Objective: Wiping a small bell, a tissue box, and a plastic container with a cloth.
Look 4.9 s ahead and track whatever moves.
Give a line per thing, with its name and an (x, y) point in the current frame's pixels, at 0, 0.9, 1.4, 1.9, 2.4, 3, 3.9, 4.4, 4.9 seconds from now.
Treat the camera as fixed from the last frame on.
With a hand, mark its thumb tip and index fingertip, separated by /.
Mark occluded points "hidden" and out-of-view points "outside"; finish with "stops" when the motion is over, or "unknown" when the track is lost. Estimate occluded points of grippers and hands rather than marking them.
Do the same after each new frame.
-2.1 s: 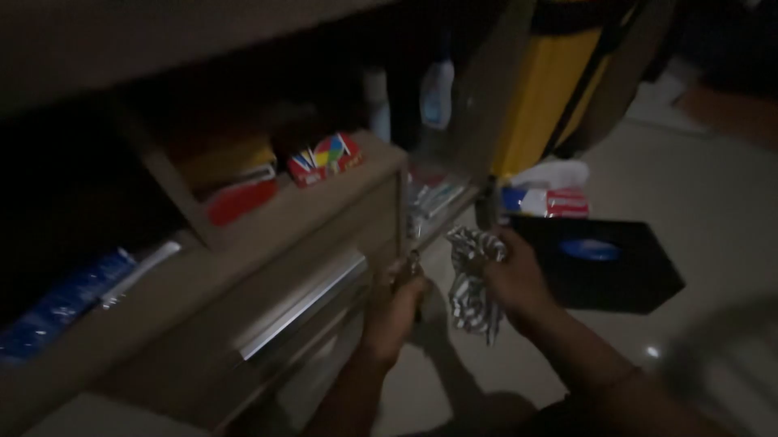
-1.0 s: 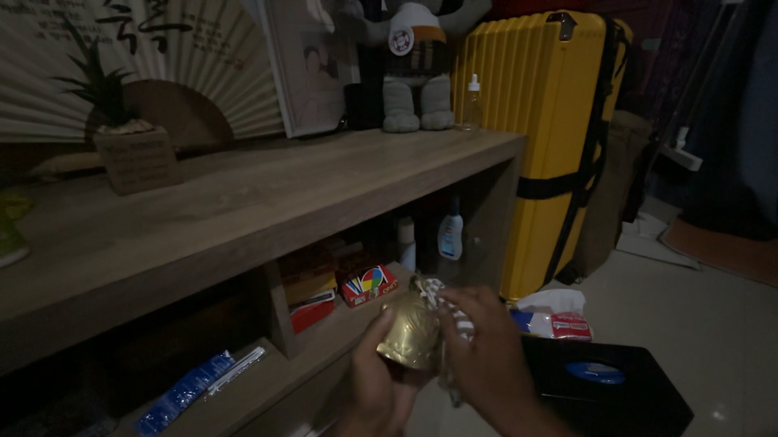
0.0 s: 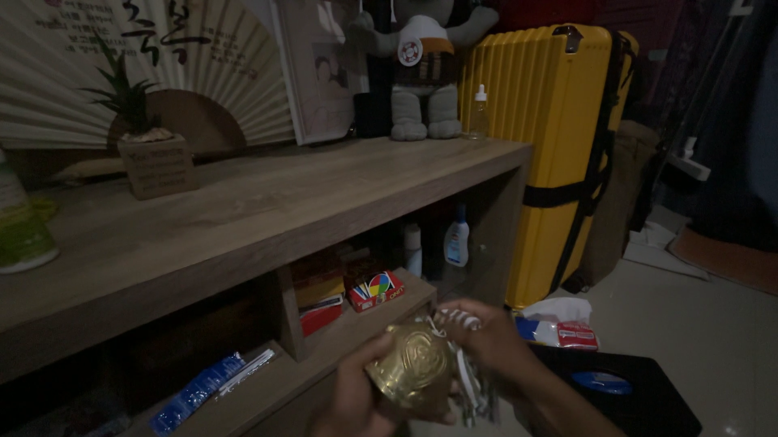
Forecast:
small brass bell: (412, 365) (426, 362) (412, 340) (391, 339) (376, 334) (375, 336) (393, 332) stops
grey and white striped cloth: (468, 364) (464, 384) (453, 378) (428, 312) (404, 310) (387, 335) (418, 347) (428, 378) (430, 388)
left hand: (391, 331)/(436, 333) (412, 324)/(394, 329) (458, 359)/(420, 323) (365, 305)/(406, 302) (355, 301)/(391, 304) (351, 294)/(392, 309) (352, 292)/(403, 305) (358, 298)/(406, 316) (360, 304)/(378, 319)
right hand: (442, 321)/(435, 320) (431, 329)/(426, 328) (431, 316)/(426, 316) (432, 311)/(418, 278) (420, 319)/(390, 292) (409, 355)/(375, 316) (428, 364)/(410, 333) (420, 363)/(396, 350) (428, 342)/(410, 345)

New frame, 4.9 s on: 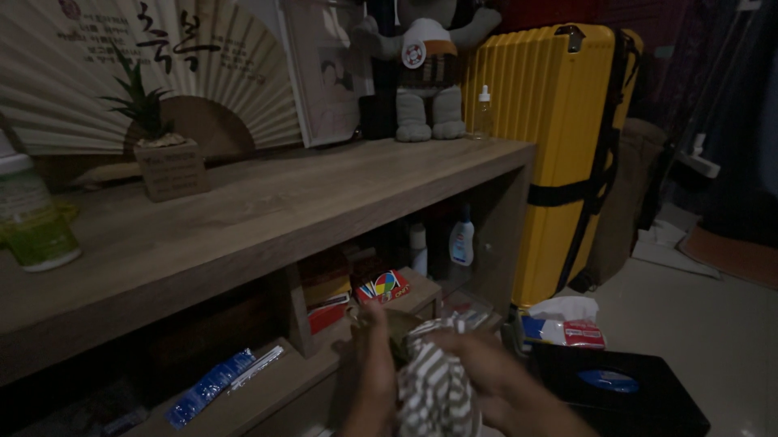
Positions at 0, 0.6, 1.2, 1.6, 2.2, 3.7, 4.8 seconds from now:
small brass bell: (397, 334) (399, 326) (404, 321) (407, 346) (418, 345) (406, 324) (405, 328)
grey and white striped cloth: (435, 386) (451, 375) (472, 379) (444, 337) (464, 345) (442, 376) (448, 365)
left hand: (366, 303)/(384, 318) (407, 301)/(395, 303) (405, 301)/(402, 299) (394, 312)/(408, 315) (395, 314)/(417, 316) (380, 301)/(404, 305) (384, 307)/(405, 304)
right hand: (434, 341)/(416, 343) (460, 313)/(446, 322) (467, 341)/(446, 352) (439, 316)/(433, 292) (455, 318)/(441, 301) (435, 357)/(421, 339) (455, 369)/(437, 340)

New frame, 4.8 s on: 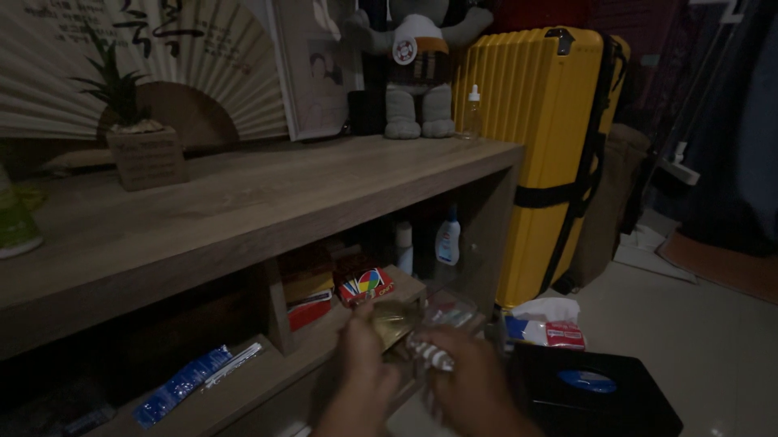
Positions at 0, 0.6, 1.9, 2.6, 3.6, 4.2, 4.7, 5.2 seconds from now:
small brass bell: (389, 324) (404, 355) (405, 338) (401, 342) (394, 332) (354, 281) (276, 235) (220, 170)
grey and white striped cloth: (430, 362) (418, 320) (444, 347) (434, 361) (430, 351) (427, 335) (375, 266) (328, 232)
left hand: (369, 302)/(390, 300) (385, 312)/(411, 315) (428, 337)/(401, 334) (419, 361)/(393, 337) (400, 360)/(386, 329) (374, 271)/(354, 274) (287, 199)/(265, 214) (213, 134)/(220, 154)
right hand: (438, 366)/(420, 337) (417, 332)/(407, 307) (417, 332)/(400, 307) (431, 331)/(423, 331) (434, 313)/(426, 299) (398, 288)/(404, 290) (328, 220)/(323, 218) (272, 162)/(275, 168)

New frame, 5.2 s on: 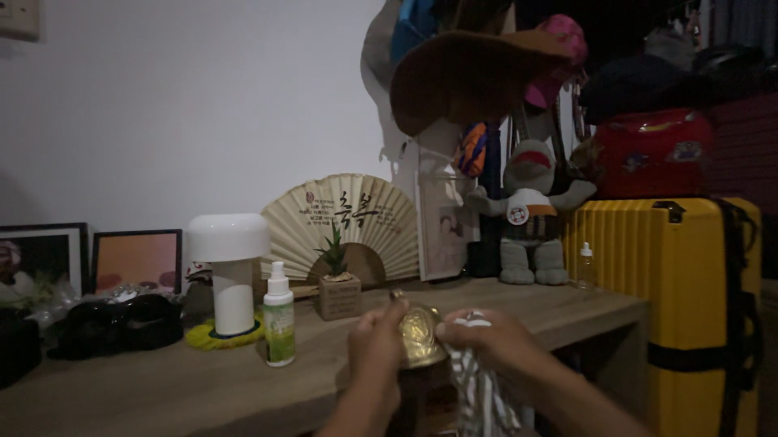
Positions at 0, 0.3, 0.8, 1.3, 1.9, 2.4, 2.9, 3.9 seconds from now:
small brass bell: (418, 335) (407, 316) (400, 301) (408, 288) (404, 290) hidden hidden (385, 300)
grey and white striped cloth: (484, 386) (452, 359) (447, 338) (438, 320) (434, 321) (424, 318) (420, 317) (471, 313)
left hand: (401, 304)/(401, 316) (392, 284)/(398, 303) (388, 271)/(385, 299) (402, 276)/(394, 288) (398, 293)/(392, 292) (400, 297)/(395, 295) (400, 305)/(397, 300) (446, 296)/(429, 284)
right hand: (446, 328)/(441, 330) (428, 306)/(424, 311) (414, 295)/(414, 301) (415, 281)/(424, 289) (408, 288)/(427, 291) (398, 289)/(412, 292) (396, 285)/(406, 291) (449, 272)/(453, 281)

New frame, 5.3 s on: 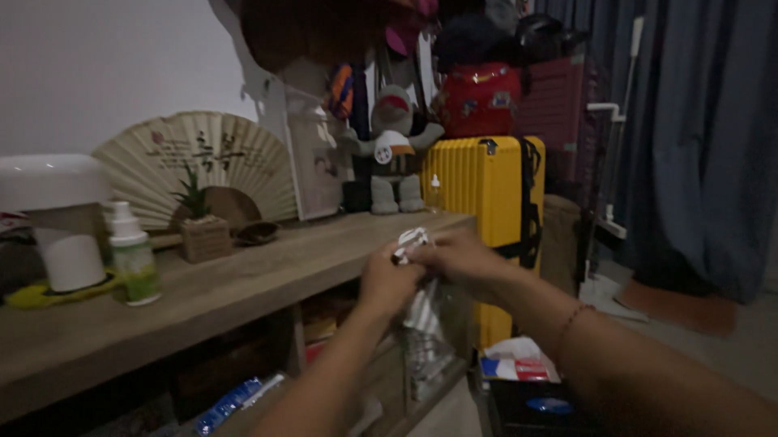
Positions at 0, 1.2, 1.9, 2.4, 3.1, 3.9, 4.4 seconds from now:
grey and white striped cloth: (423, 310) (508, 324) (491, 330) (471, 342) (479, 344) (486, 351) (455, 334)
left hand: (421, 267)/(414, 247) (489, 280)/(483, 273) (491, 272)/(486, 283) (489, 296)/(486, 295) (422, 301)/(427, 285) (420, 305)/(424, 300) (481, 296)/(480, 291)
right hand: (411, 251)/(406, 259) (524, 298)/(528, 311) (506, 281)/(502, 287) (490, 300)/(491, 306) (526, 308)/(531, 309) (554, 317)/(564, 312) (472, 317)/(465, 309)

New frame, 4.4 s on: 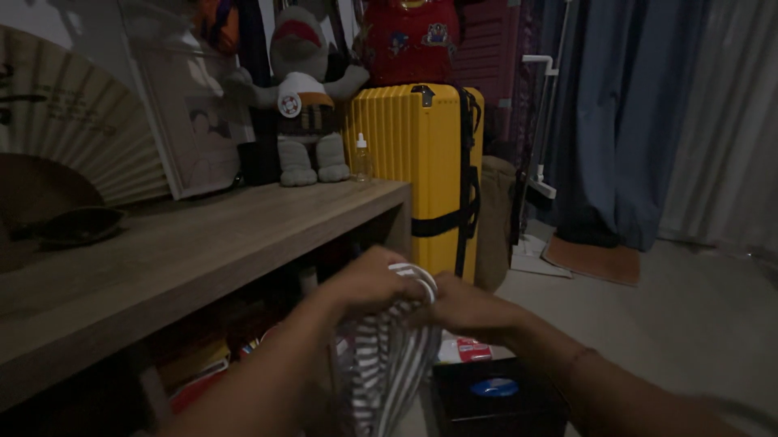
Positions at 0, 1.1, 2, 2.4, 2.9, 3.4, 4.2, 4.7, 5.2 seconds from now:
grey and white striped cloth: (389, 346) (457, 341) (431, 365) (422, 364) (402, 362) (393, 356) (414, 383) (405, 377) (391, 376)
left hand: (421, 292)/(419, 284) (389, 333)/(415, 343) (331, 297)/(338, 289) (320, 286)/(330, 283) (311, 301)/(311, 289) (296, 295)/(299, 298) (396, 304)/(391, 310) (421, 312)/(407, 311) (399, 308)/(399, 311)
right hand: (411, 323)/(401, 308) (481, 235)/(463, 262) (515, 317)/(530, 309) (507, 307)/(510, 311) (501, 344)/(495, 339) (503, 296)/(502, 306) (445, 300)/(434, 303) (426, 302)/(414, 309) (441, 364)/(423, 324)

